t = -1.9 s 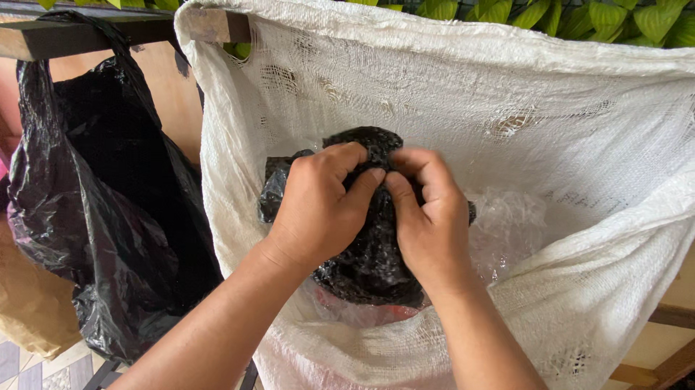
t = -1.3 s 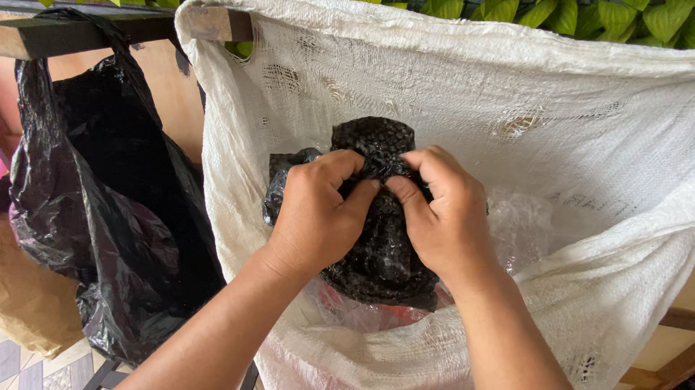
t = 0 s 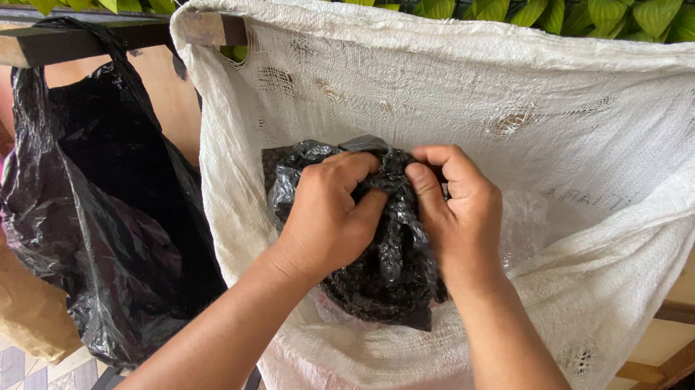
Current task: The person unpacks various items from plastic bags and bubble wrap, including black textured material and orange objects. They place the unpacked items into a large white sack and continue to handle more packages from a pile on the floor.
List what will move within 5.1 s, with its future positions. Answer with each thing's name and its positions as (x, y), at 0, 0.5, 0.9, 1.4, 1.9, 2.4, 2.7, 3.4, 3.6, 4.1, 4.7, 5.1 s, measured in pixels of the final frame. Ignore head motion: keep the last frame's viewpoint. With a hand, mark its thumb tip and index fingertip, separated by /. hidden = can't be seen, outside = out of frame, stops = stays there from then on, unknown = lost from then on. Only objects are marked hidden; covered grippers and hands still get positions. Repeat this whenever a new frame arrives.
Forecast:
black plastic and bubble wrap packaging: (380, 236) (378, 232) (380, 236) (386, 236) (382, 232) (382, 235) (394, 238) (376, 230) (398, 232) (382, 238) (378, 231) (379, 233)
left hand: (381, 191)/(378, 167) (376, 181)/(378, 156) (398, 188)/(394, 158) (394, 179)/(395, 157) (375, 185)/(379, 162) (388, 170)/(385, 156) (399, 203)/(398, 165) (357, 154)/(353, 131) (388, 200)/(399, 127) (382, 198)/(375, 170) (358, 193)/(361, 159) (371, 200)/(369, 168)
right hand: (404, 170)/(406, 162) (407, 170)/(408, 158) (412, 161)/(417, 165) (412, 169)/(412, 166) (417, 169)/(415, 161) (407, 176)/(404, 159) (423, 157)/(419, 153) (421, 190)/(409, 181) (442, 176)/(436, 175) (409, 175)/(408, 175) (405, 165)/(407, 159) (417, 170)/(406, 165)

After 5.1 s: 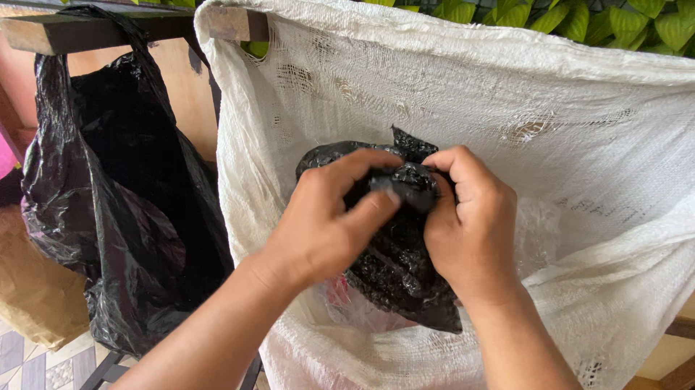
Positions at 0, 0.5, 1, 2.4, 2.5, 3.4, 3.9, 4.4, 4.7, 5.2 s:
black plastic and bubble wrap packaging: (393, 233) (392, 236) (393, 233) (399, 231) (397, 230) (398, 227) (436, 213) (394, 214) (405, 214) (390, 223)
left hand: (388, 200)/(387, 169) (392, 198)/(386, 171) (382, 187)/(376, 169) (388, 186)/(399, 172) (399, 184)/(404, 164) (370, 186)/(370, 174) (399, 248)/(396, 219) (374, 214)/(362, 190) (326, 221)/(348, 197) (343, 215)/(354, 180)
right hand: (433, 174)/(423, 169) (420, 176)/(412, 169) (432, 176)/(436, 173) (422, 183)/(418, 170) (421, 185)/(425, 175) (417, 184)/(428, 150) (559, 142)/(578, 127) (421, 229)/(429, 172) (524, 208)/(549, 145) (408, 193)/(398, 183)

